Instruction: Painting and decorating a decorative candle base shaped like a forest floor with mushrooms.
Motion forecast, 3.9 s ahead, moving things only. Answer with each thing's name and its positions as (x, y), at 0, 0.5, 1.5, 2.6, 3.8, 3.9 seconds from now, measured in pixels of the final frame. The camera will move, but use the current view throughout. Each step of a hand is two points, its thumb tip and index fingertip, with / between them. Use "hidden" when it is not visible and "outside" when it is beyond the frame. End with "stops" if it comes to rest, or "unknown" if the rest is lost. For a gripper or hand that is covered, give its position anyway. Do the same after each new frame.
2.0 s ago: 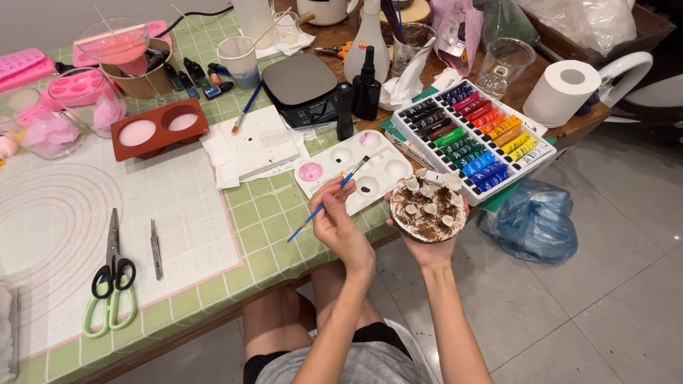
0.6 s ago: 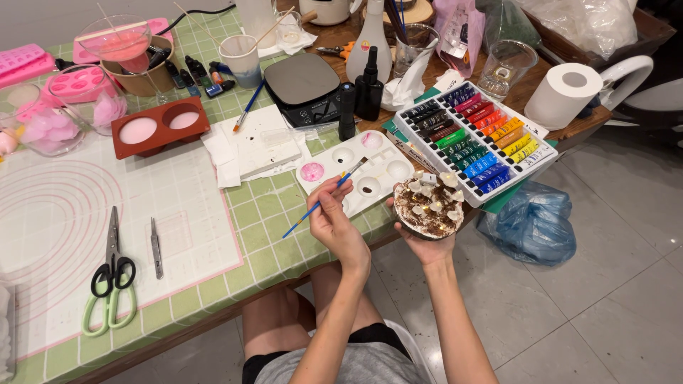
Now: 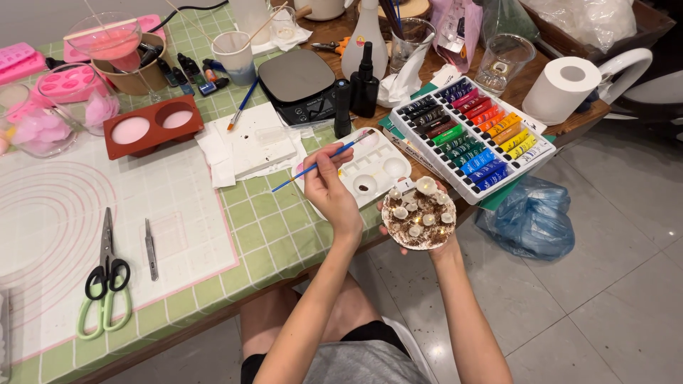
thin blue paintbrush: (322, 162) (316, 163) (334, 175) (364, 174) (356, 160) (366, 162)
left hand: (320, 156)/(335, 149) (313, 158)/(327, 153) (340, 172)/(349, 175) (374, 170)/(383, 181) (362, 152)/(372, 164) (372, 153)/(381, 165)
right hand: (442, 180)/(396, 179) (451, 182)/(401, 182) (461, 195)/(404, 185) (466, 185)/(400, 183) (461, 188)/(401, 184) (458, 189)/(399, 186)

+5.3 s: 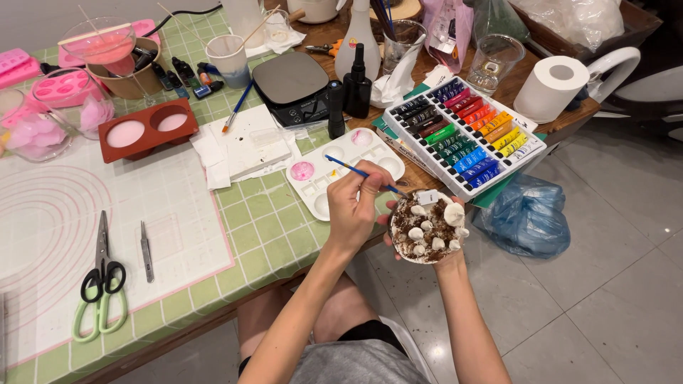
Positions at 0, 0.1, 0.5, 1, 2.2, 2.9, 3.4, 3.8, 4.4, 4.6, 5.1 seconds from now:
round brown-and-white candle base with mushrooms: (427, 226) (427, 226) (428, 213) (428, 207) (423, 206) (414, 198) (410, 197) (406, 202) stops
thin blue paintbrush: (369, 177) (368, 177) (357, 193) (350, 207) (303, 218) (356, 217) (348, 196) (355, 202) (366, 219) (367, 223) (373, 233)
left hand: (380, 170)/(387, 184) (377, 168)/(384, 182) (363, 185)/(372, 196) (359, 198)/(366, 205) (304, 209)/(320, 209) (365, 209)/(377, 214) (349, 189)/(363, 197) (361, 194)/(375, 201) (374, 209)/(385, 212) (374, 211)/(384, 212) (385, 220)/(388, 223)
right hand: (459, 195)/(391, 203) (458, 195)/(390, 202) (465, 186)/(397, 185) (463, 184)/(402, 174) (446, 230)/(420, 182) (398, 222)/(409, 192) (390, 222)/(421, 184) (386, 225)/(430, 187) stops

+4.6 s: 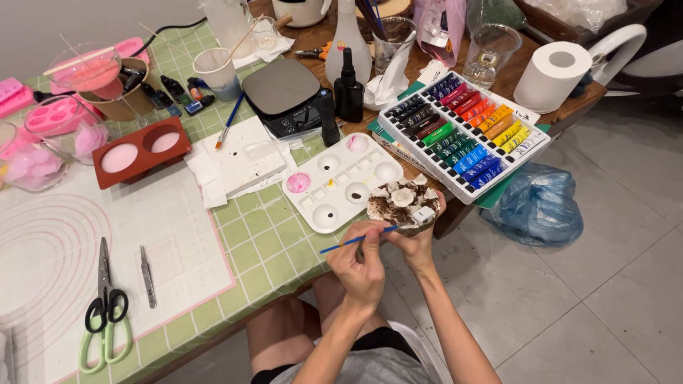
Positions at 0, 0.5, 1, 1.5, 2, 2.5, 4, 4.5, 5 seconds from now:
round brown-and-white candle base with mushrooms: (403, 206) (403, 204) (407, 206) (409, 206) (411, 204) (412, 204) (421, 209) stops
thin blue paintbrush: (366, 237) (372, 247) (348, 223) (332, 203) (329, 188) (333, 206) (309, 229) (343, 219) (351, 222)
left hand: (372, 224)/(383, 224) (384, 234)/(387, 236) (354, 214)/(362, 221) (334, 197)/(347, 207) (330, 181)/(339, 187) (336, 200)/(350, 208) (312, 221)/(329, 224) (344, 213)/(358, 218) (356, 215)/(371, 221)
right hand: (386, 232)/(433, 190) (387, 234)/(433, 190) (389, 233)/(432, 188) (394, 234)/(428, 189) (397, 230)/(410, 195) (399, 230)/(407, 196) (387, 232)/(439, 190) (389, 244)/(409, 202) (390, 243)/(414, 199)

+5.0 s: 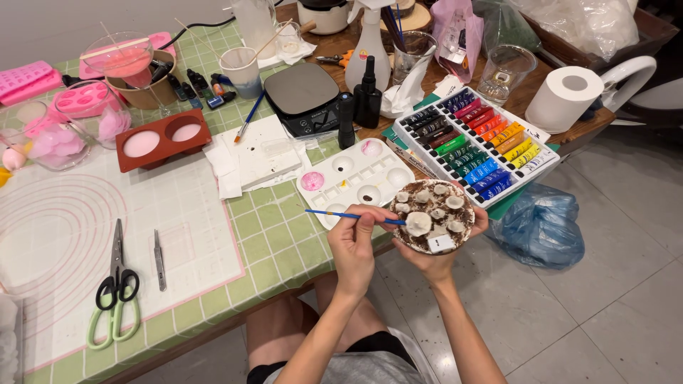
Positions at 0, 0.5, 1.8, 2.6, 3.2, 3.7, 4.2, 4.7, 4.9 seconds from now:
round brown-and-white candle base with mushrooms: (432, 215) (431, 217) (425, 225) (425, 230) stops
thin blue paintbrush: (363, 218) (328, 217) (327, 184) (394, 215) (393, 210) (392, 201) (395, 207) stops
left hand: (369, 211)/(382, 218) (328, 210)/(343, 215) (330, 176)/(343, 179) (399, 213)/(406, 212) (405, 204)/(405, 208) (403, 197)/(404, 198) (404, 201)/(404, 201) (399, 203)/(400, 204) (397, 206)/(399, 208)
right hand: (397, 243)/(423, 203) (403, 241)/(469, 198) (462, 201)/(403, 195) (453, 203)/(410, 206) stops

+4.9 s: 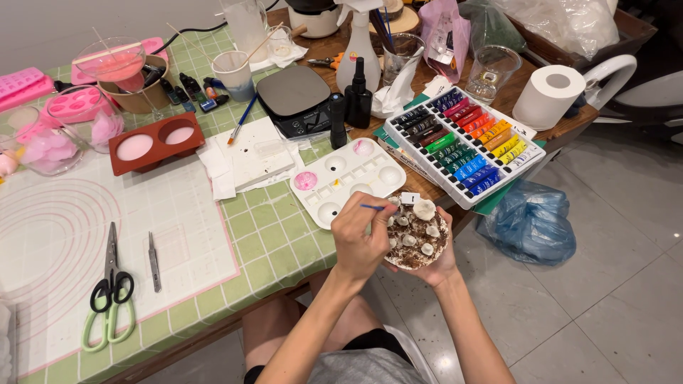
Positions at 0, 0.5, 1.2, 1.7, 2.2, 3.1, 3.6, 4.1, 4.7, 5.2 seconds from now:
round brown-and-white candle base with mushrooms: (414, 234) (412, 231) (410, 230) (410, 230) (409, 232) (407, 233) (418, 208) (415, 199) (406, 200) (412, 191)
thin blue paintbrush: (382, 209) (393, 212) (388, 204) (367, 191) (354, 191) (342, 182) (334, 186) (253, 186) (270, 205) (280, 209)
left hand: (389, 206)/(390, 208) (399, 208)/(400, 209) (400, 201)/(393, 211) (373, 188)/(374, 187) (358, 187)/(363, 188) (347, 175)/(354, 180) (341, 181)/(348, 184) (249, 185)/(254, 174) (258, 222)/(273, 204) (264, 225)/(285, 208)
right hand: (443, 206)/(400, 206) (440, 205)/(398, 204) (440, 205)/(396, 204) (440, 201)/(395, 200) (437, 201)/(381, 205) (435, 199)/(379, 206) (446, 191)/(390, 192) (447, 187)/(406, 170) (443, 208)/(400, 173) (449, 182)/(392, 172)

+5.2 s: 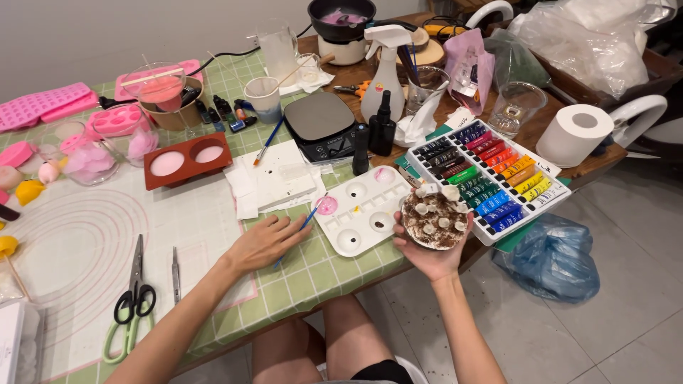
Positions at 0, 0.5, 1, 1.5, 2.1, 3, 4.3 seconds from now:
round brown-and-white candle base with mushrooms: (435, 217) (474, 210) (613, 182) (594, 173) (586, 172) (590, 168) (589, 179)
thin blue paintbrush: (302, 227) (379, 71) (490, 61) (501, 88) (510, 93) (514, 91) (429, 62)
left hand: (286, 242)/(307, 226) (364, 54)/(370, 66) (505, 53)/(495, 60) (509, 88)/(502, 91) (516, 94)/(502, 100) (521, 94)/(512, 96) (447, 77)/(434, 87)
right hand: (474, 210)/(416, 197) (525, 202)/(451, 177) (656, 195)/(597, 158) (636, 179)/(580, 148) (628, 176)/(573, 148) (633, 174)/(576, 145) (630, 187)/(570, 153)

